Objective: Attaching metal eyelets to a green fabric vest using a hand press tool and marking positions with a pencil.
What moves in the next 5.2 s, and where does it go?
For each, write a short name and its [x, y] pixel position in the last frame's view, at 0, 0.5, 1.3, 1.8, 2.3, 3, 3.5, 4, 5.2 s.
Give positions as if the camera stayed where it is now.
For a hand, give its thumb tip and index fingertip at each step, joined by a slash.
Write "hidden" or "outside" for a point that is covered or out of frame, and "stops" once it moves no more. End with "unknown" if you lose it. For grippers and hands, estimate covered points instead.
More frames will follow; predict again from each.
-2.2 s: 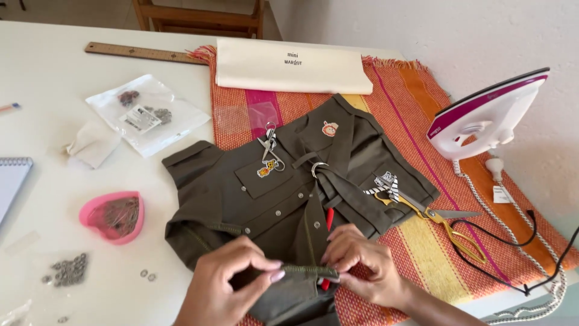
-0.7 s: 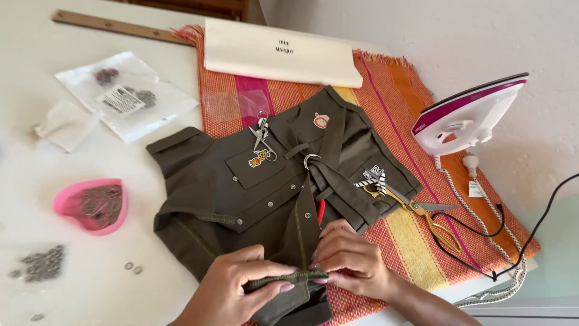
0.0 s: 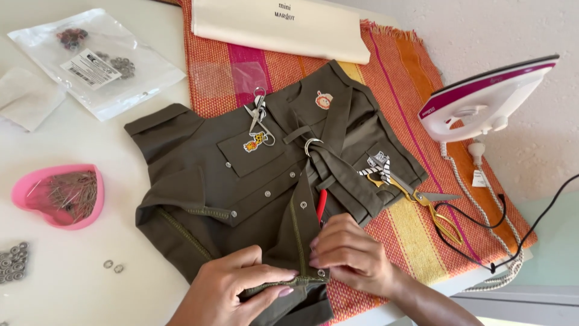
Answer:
left hand: [288, 287]/[295, 274] outside/[307, 300] [297, 300]/[295, 283] [294, 297]/[289, 287] [294, 295]/[288, 286] [295, 301]/[289, 287] [294, 296]/[288, 277] [275, 270]/[277, 274] [224, 233]/[213, 242]
right hand: [320, 268]/[315, 263] [339, 271]/[340, 273] [332, 285]/[317, 274] [325, 287]/[318, 275] [324, 287]/[317, 274] [326, 286]/[317, 274] [332, 280]/[317, 272] [297, 262]/[288, 252] [307, 205]/[291, 182]

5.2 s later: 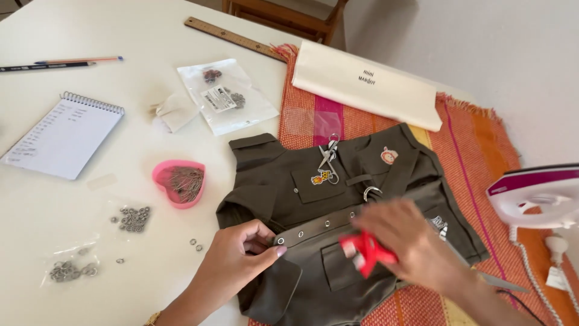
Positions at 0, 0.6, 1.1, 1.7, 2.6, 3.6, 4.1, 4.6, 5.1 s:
olive green fabric vest: [342, 222] [342, 221] [344, 224] [343, 227] [353, 210] [346, 214] [350, 216] [353, 215] [348, 212]
red hand press pliers: [371, 251] [307, 231] [307, 239] [303, 243] [364, 283] stops
left hand: [283, 249]/[272, 254] [283, 256]/[278, 256] [289, 270]/[279, 238] [301, 272]/[275, 255] [301, 287]/[299, 275] [326, 285]/[317, 280] [294, 279]/[298, 286] [271, 228]/[272, 245] [269, 236]/[268, 245]
right hand: [359, 248]/[351, 222] [302, 250]/[304, 204] [304, 227]/[327, 220] [291, 245]/[319, 219] [317, 266]/[318, 251] [331, 284]/[332, 289] [310, 248]/[311, 244] [306, 268]/[318, 268] [337, 292]/[324, 284]

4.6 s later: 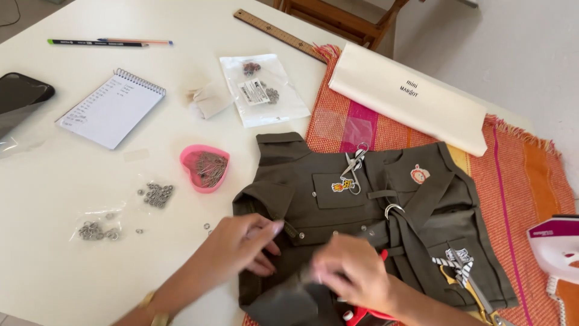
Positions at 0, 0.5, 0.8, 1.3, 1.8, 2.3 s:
left hand: [280, 228]/[278, 245] [277, 236]/[275, 244] [280, 236]/[275, 242] [283, 235]/[272, 242] [287, 243]/[276, 243] [285, 244]/[271, 248]
right hand: [308, 275]/[320, 278] [334, 308]/[322, 296] [290, 243]/[294, 242] [276, 235]/[283, 237] [291, 234]/[291, 229] [321, 241]/[334, 233]

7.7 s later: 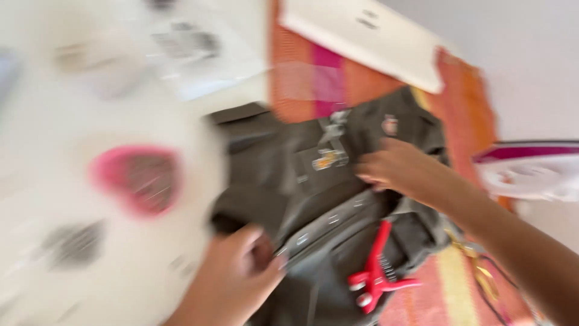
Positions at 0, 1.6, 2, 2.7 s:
olive green fabric vest: [339, 208] [313, 254] [318, 260] [321, 248]
left hand: [283, 259]/[264, 265] [268, 229]/[276, 227] stops
right hand: [374, 187]/[367, 176] [408, 321]/[391, 311] [391, 321]/[375, 311] [319, 155]/[309, 154]

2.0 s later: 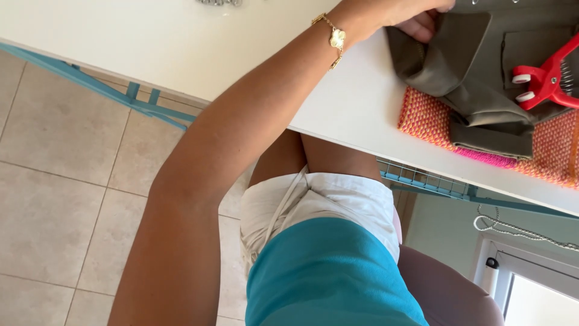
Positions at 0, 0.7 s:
olive green fabric vest: [493, 59] [513, 28]
left hand: [447, 8]/[450, 19] outside/[457, 8]
right hand: [543, 173]/[519, 165] outside

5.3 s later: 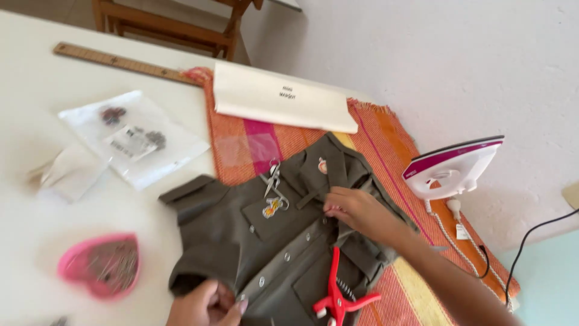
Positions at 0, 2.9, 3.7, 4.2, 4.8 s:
olive green fabric vest: [299, 243] [286, 249] [285, 245] [280, 254] [268, 264]
left hand: [245, 304]/[230, 309] [234, 281]/[223, 281] [231, 293]/[227, 284] [239, 293]/[225, 296] [227, 308]/[218, 309]
right hand: [325, 212]/[330, 213] [336, 227]/[313, 218] [318, 244]/[292, 233] [304, 246]/[292, 232] [312, 253]/[303, 251]

